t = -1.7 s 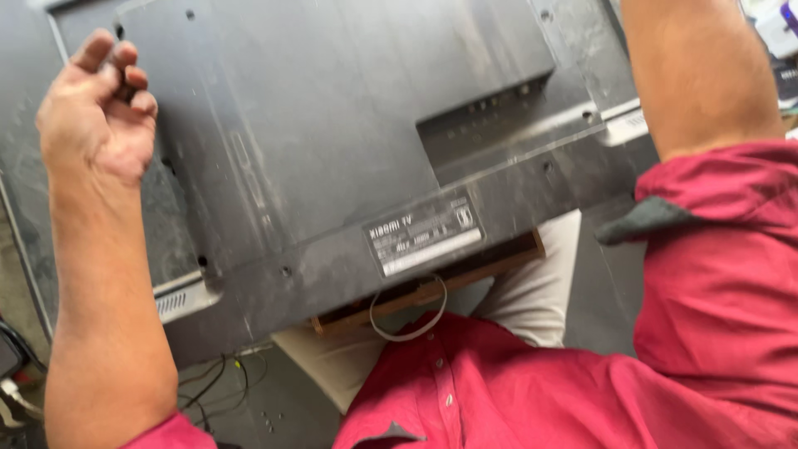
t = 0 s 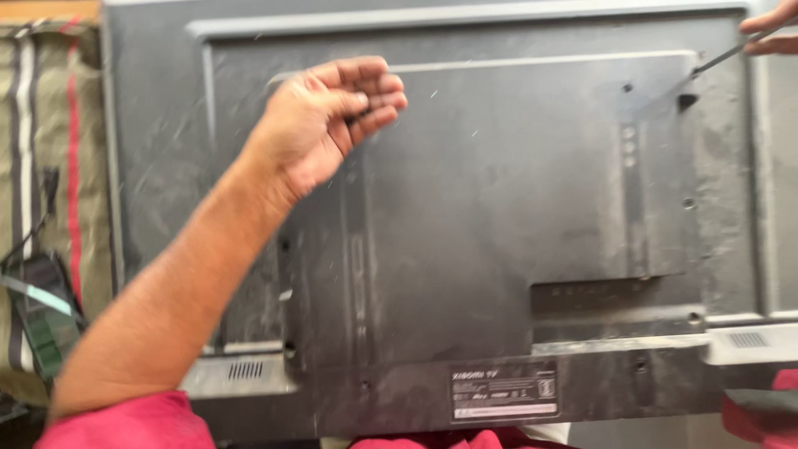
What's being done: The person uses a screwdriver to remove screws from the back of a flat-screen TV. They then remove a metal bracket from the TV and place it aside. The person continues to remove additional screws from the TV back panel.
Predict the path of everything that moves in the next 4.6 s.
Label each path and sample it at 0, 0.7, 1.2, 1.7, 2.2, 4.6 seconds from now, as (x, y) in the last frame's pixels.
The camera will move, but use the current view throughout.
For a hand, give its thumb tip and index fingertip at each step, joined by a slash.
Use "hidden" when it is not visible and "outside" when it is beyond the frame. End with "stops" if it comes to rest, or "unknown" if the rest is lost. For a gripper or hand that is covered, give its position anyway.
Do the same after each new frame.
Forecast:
orange-handled screwdriver: hidden outside outside outside outside (515, 132)
handful of small dark screws: (359, 112) (456, 178) (459, 184) (453, 182) hidden hidden
left hand: (359, 99)/(382, 70) (467, 153)/(480, 139) (464, 151)/(478, 147) (465, 165)/(475, 151) (467, 150)/(484, 147) (317, 334)/(359, 333)

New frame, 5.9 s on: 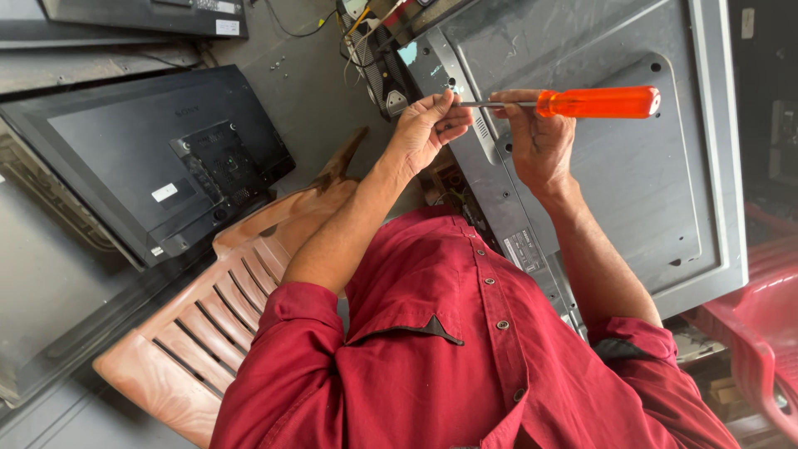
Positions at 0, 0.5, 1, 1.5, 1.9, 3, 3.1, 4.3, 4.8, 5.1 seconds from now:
orange-handled screwdriver: (559, 104) (513, 43) (473, 38) (468, 42) (464, 39) (457, 33) (461, 31) (455, 27) (456, 36) (464, 27)
left hand: (448, 88)/(461, 94) (423, 62)/(426, 62) (440, 69)/(423, 42) (442, 68)/(424, 40) (416, 51)/(422, 44) (414, 115)/(420, 85) (413, 116)/(421, 88) (410, 82)/(431, 93) (413, 87)/(421, 87) (410, 79)/(422, 84)
right hand: (512, 103)/(506, 97) (479, 46)/(473, 43) (452, 44)/(450, 38) (445, 45)/(447, 40) (439, 46)/(442, 42) (436, 39)/(438, 40) (434, 36)/(439, 42) (434, 35)/(434, 39) (433, 41)/(428, 36) (442, 34)/(439, 35)

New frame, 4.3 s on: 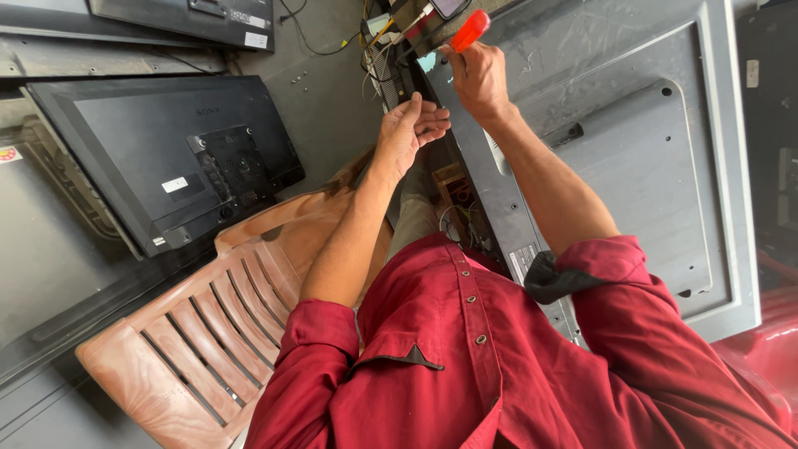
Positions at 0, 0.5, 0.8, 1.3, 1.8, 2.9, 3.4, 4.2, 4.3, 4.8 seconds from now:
orange-handled screwdriver: (465, 36) (466, 44) (474, 37) (559, 95) (554, 103) (507, 77) (497, 95) (491, 86) stops
left hand: (419, 85)/(439, 98) (422, 90)/(430, 91) (420, 81)/(431, 87) (448, 79)/(456, 91) (453, 85)/(460, 96) (430, 91)/(448, 96) (433, 92)/(446, 92) (440, 119)/(454, 88) stops
right hand: (445, 42)/(445, 46) (444, 48)/(439, 43) (452, 42)/(450, 44) (504, 90)/(493, 90) (499, 98)/(488, 96) (478, 83)/(474, 80) (471, 90)/(471, 83) (472, 87)/(468, 78) (466, 88)/(468, 86) (474, 86)/(470, 75)

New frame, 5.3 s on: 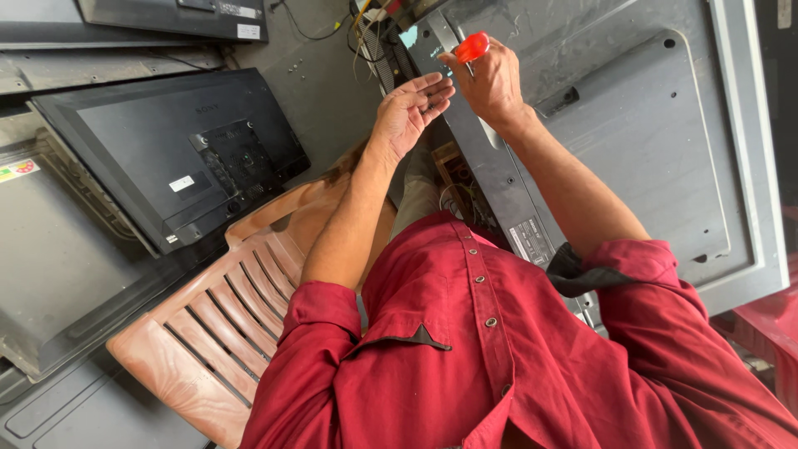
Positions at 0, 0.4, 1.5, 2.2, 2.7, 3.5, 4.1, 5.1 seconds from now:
orange-handled screwdriver: (468, 51) (470, 50) (467, 44) (622, 254) (548, 378) (582, 430) (581, 409) (585, 405)
left hand: (430, 94)/(447, 65) (437, 96)/(452, 68) (448, 78)/(465, 80) (590, 155)/(584, 168) (590, 309)/(576, 315) (569, 344)/(573, 344) (571, 340)/(572, 340) (585, 349)/(586, 349)
right hand: (450, 56)/(456, 51) (452, 56)/(448, 51) (450, 47)/(453, 46) (606, 203)/(601, 195) (568, 341)/(571, 334) (598, 406)/(598, 401) (596, 389)/(596, 385) (601, 387)/(597, 385)

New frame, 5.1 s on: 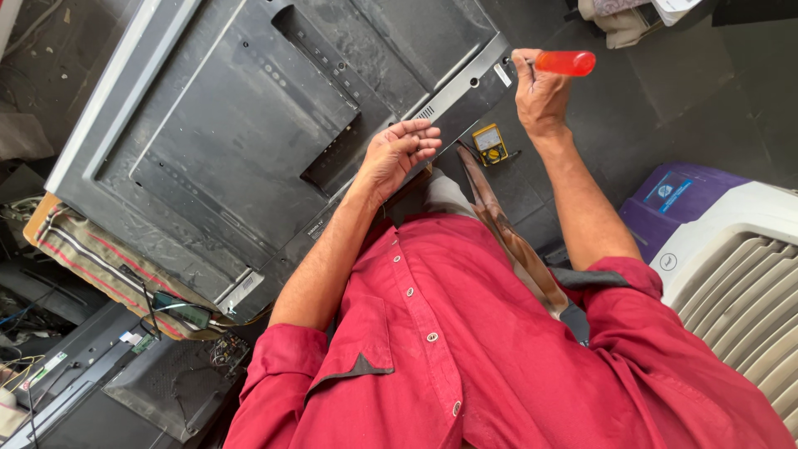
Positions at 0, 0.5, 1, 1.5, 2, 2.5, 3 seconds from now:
orange-handled screwdriver: (552, 62) (567, 55) (561, 55) (556, 53) (558, 50) (545, 66) (547, 59)
left hand: (424, 131)/(435, 115) (418, 108)/(433, 114) (417, 102)/(425, 106) (406, 108)/(413, 112) stops
right hand: (513, 45)/(514, 47) (524, 49)/(523, 31) (514, 44)/(522, 49) (516, 45)/(513, 41) (518, 44)/(516, 37) (502, 49)/(502, 43) (505, 43)/(510, 44)

